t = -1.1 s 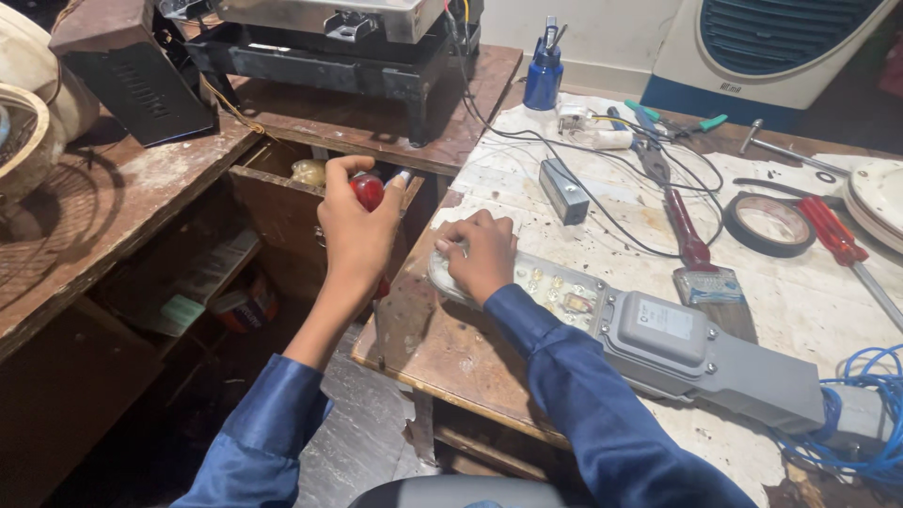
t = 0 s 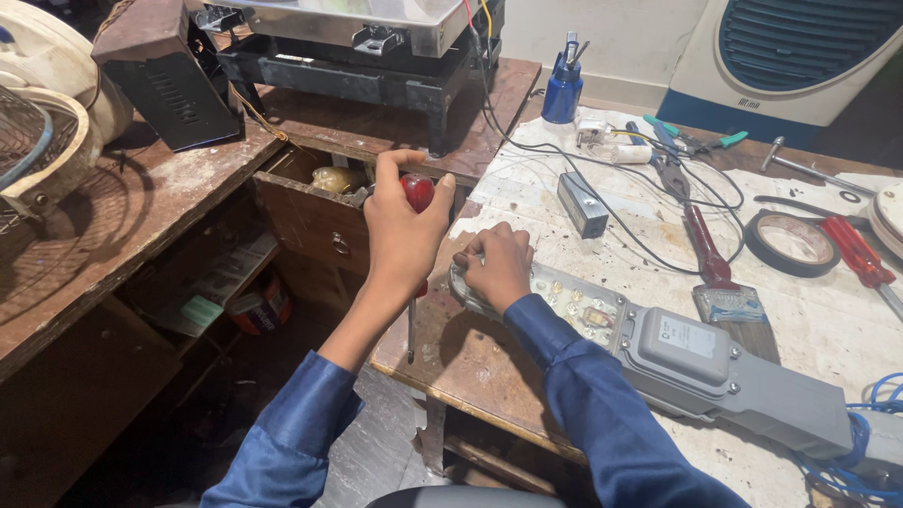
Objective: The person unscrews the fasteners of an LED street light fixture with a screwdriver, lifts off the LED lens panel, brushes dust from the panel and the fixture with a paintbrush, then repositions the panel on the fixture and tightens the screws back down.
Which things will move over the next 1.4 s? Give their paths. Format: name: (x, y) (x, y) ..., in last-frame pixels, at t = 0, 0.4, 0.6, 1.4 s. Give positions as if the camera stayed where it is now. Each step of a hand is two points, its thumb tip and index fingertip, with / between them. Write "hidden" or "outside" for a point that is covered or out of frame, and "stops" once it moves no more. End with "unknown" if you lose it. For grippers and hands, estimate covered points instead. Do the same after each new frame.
screwdriver with dark red handle: (418, 196) (418, 174) (424, 123) (436, 108)
left hand: (448, 181)/(419, 161) (455, 140)/(425, 121) (460, 105)/(434, 89) (470, 69)/(446, 60)
right hand: (458, 257)/(467, 254) (466, 254)/(464, 247) (467, 258)/(459, 249) (479, 264)/(461, 247)

